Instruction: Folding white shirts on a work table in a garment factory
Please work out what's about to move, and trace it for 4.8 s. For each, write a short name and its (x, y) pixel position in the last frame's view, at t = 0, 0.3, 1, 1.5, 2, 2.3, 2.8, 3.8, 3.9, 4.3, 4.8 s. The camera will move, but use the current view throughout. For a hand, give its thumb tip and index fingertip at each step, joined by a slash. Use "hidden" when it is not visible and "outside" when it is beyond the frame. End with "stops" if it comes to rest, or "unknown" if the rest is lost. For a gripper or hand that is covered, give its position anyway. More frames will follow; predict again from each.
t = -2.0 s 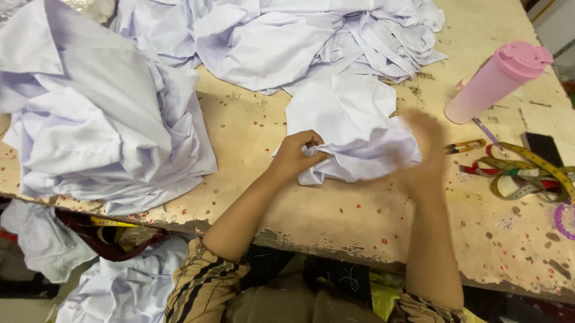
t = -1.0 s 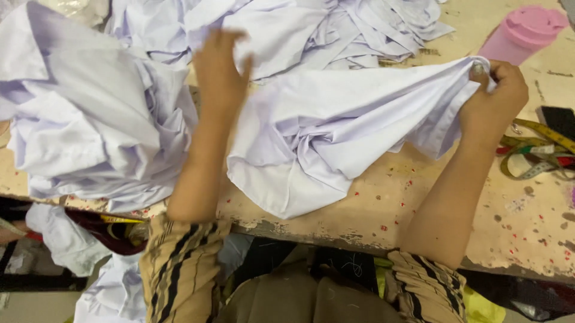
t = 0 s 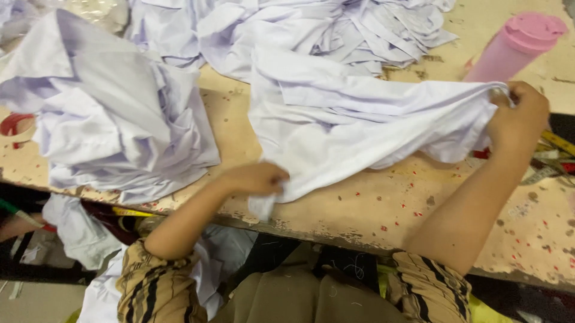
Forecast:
white shirt: (359, 121) (355, 123) (355, 147) (350, 148) (353, 148) (360, 145) (370, 155) (361, 147) (363, 142) (347, 122) (388, 58)
left hand: (280, 183)/(277, 180) (266, 110)/(270, 93) (262, 102)/(265, 102) (275, 135)/(274, 130) (276, 167)/(277, 152) (247, 148)/(243, 147) (243, 126)/(245, 123) (237, 111)/(232, 120) (231, 122)/(224, 134) (220, 85)/(220, 80) (239, 131)/(239, 111)
right hand: (499, 97)/(495, 92) (495, 99)/(492, 102) (489, 107)/(487, 109) (485, 103)/(480, 102) (484, 103)/(491, 109) (498, 121)/(504, 113) (479, 133)/(484, 123) (513, 127)/(504, 127) (525, 139)/(511, 144) (492, 94)/(505, 74) outside/(567, 108)

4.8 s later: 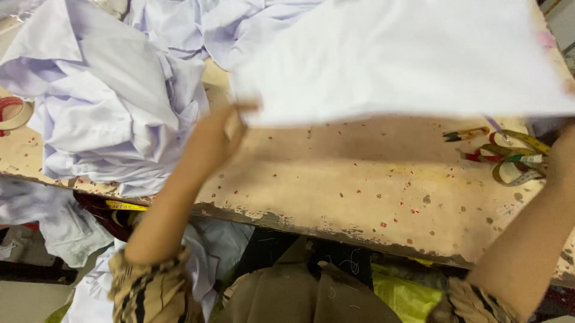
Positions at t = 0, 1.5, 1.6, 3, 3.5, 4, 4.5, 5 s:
white shirt: (395, 63) (387, 163) (388, 161) (376, 108) (369, 146) (357, 137) (356, 140) (351, 151)
left hand: (251, 128)/(251, 108) (265, 150)/(271, 131) (256, 139)/(264, 121) (204, 81)/(186, 51) (255, 168)/(258, 130) (215, 99)/(228, 76) (251, 76)/(232, 55) (269, 177)/(260, 173)
right hand: (564, 132)/(552, 118) (460, 146)/(461, 141) (464, 142)/(466, 133) (549, 120)/(540, 106) (403, 198)/(394, 178) (487, 126)/(505, 136) (442, 126)/(452, 106) (443, 199)/(433, 188)

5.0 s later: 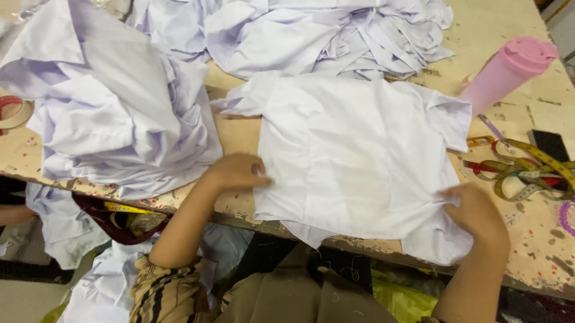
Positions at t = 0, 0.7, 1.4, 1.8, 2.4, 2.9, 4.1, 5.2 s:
white shirt: (355, 157) (373, 161) (402, 167) (397, 165) (401, 169) (398, 170) (387, 167) (340, 177)
left hand: (272, 181)/(263, 177) (262, 106)/(243, 85) (286, 112)/(280, 108) (269, 130)/(266, 123) (268, 153)/(266, 140) (274, 159)/(268, 154) (229, 109)/(196, 98) (357, 129)/(359, 111)
right hand: (446, 207)/(436, 196) (370, 152)/(369, 137) (318, 151)/(311, 127) (306, 162)/(308, 139) (307, 149)/(304, 140) (289, 144)/(286, 134) (317, 140)/(312, 119) (419, 136)/(426, 126)

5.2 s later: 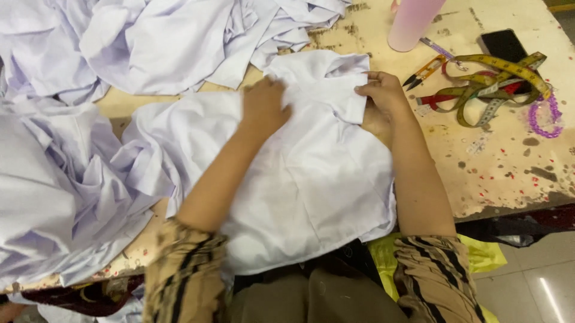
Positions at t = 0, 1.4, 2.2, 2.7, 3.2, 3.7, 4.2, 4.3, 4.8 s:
white shirt: (292, 166) (295, 158) (273, 137) (269, 140) (272, 154) (227, 150) outside (3, 200) outside
left hand: (290, 109)/(284, 88) (237, 83)/(248, 60) (160, 174)/(159, 175) (192, 193)/(165, 145) (161, 147)/(189, 142) (204, 154)/(197, 145) unknown
right hand: (357, 91)/(362, 77) (435, 71)/(452, 66) (399, 115)/(390, 109) (342, 150)/(347, 103) (324, 116)/(336, 69) (230, 129)/(233, 98) outside outside outside

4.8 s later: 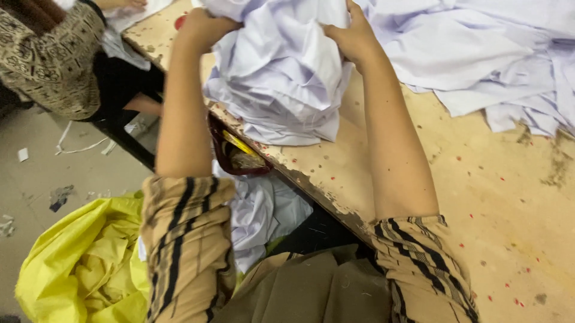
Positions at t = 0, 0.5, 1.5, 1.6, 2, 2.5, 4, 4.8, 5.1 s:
white shirt: (449, 45) (449, 45) (502, 56) (481, 77) (476, 110) (448, 228) (445, 227) (470, 253) (514, 220)
left hand: (237, 26)/(217, 32) (393, 144)/(385, 136) (418, 129)/(424, 113) (416, 126)/(424, 100) (415, 154)/(423, 138) (469, 214)/(476, 203) (416, 159)/(437, 128) (393, 186)/(393, 177) (411, 94)/(403, 95)
right hand: (323, 26)/(343, 3) (439, 139)/(438, 129) (511, 145)/(509, 140) (477, 174)/(477, 169) (499, 219)/(505, 201) outside (515, 216)/(548, 195) outside outside

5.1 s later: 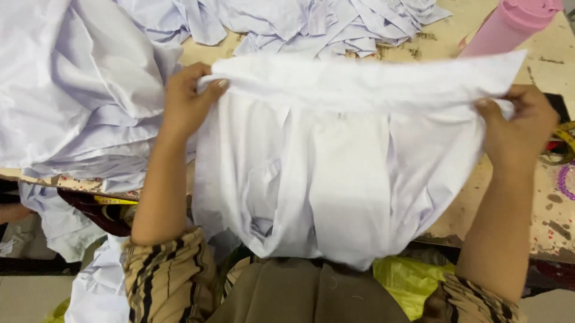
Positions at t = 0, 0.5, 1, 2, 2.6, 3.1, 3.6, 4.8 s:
white shirt: (341, 157) (319, 178) (319, 182) (316, 178) (325, 171) (328, 173) (336, 87) (333, 100)
left hand: (225, 82)/(218, 87) (285, 119)/(279, 93) (290, 128)/(293, 116) (306, 137)/(308, 127) (248, 115)/(243, 107) (251, 123)/(238, 116) (211, 27)/(219, 17) (248, 101)/(239, 98)
right hand: (480, 101)/(494, 96) (371, 123)/(380, 98) (364, 135)/(366, 117) (325, 127)/(322, 129) (406, 125)/(411, 121) (408, 140)/(411, 125) (493, 58)/(476, 34) (437, 126)/(443, 122)

